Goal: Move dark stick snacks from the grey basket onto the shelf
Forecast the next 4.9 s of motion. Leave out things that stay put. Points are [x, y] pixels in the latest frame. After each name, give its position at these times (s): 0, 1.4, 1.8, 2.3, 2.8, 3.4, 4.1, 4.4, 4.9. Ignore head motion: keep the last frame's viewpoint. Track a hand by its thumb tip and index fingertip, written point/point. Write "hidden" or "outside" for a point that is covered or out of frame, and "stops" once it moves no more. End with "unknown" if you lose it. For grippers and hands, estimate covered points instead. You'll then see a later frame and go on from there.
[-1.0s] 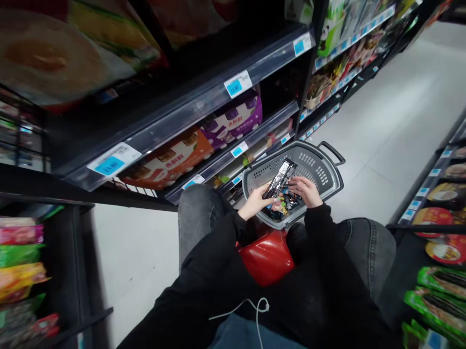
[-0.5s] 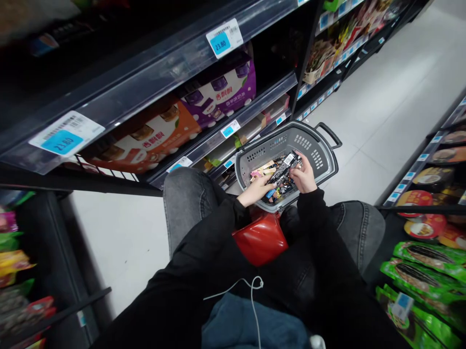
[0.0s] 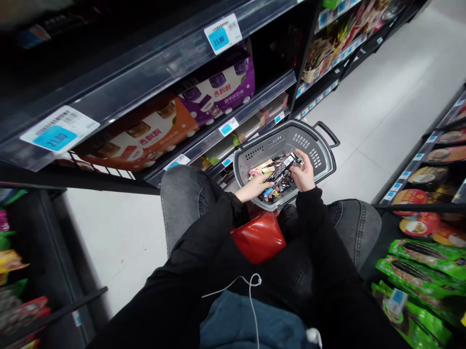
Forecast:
bunch of dark stick snack packets: [282, 169] [283, 172] [268, 168] [255, 176] [274, 159] [284, 167] [276, 176] [275, 175] [274, 171]
left hand: [277, 186]/[279, 184] [266, 185]/[272, 171] [249, 160]/[246, 155] [254, 159]/[250, 154] [271, 186]/[273, 170] [269, 180]/[271, 175] [263, 185]/[267, 180] [259, 180]/[261, 177] [256, 169]/[259, 166]
right hand: [289, 168]/[293, 153] [301, 164]/[303, 158] [290, 177]/[288, 171] [252, 195]/[251, 184] [267, 174]/[269, 172] [285, 167]/[293, 164] [290, 171]/[292, 167] [291, 170]/[292, 165] [296, 165]/[297, 167]

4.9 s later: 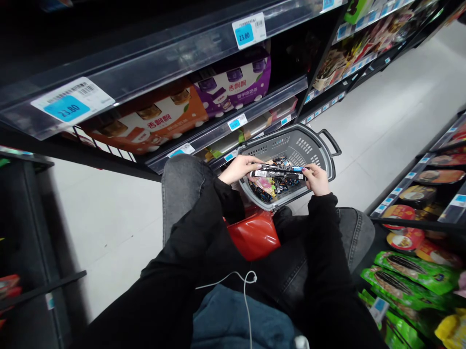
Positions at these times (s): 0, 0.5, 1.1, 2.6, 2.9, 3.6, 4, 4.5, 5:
bunch of dark stick snack packets: [279, 172] [277, 168] [277, 165] outside outside outside [264, 139] [284, 174] [284, 175]
left hand: [263, 167]/[265, 165] [260, 168]/[259, 156] [261, 160]/[260, 155] outside [69, 1]/outside outside/[180, 44] [264, 161]/[262, 155] [272, 191]/[273, 178] [268, 186]/[271, 178]

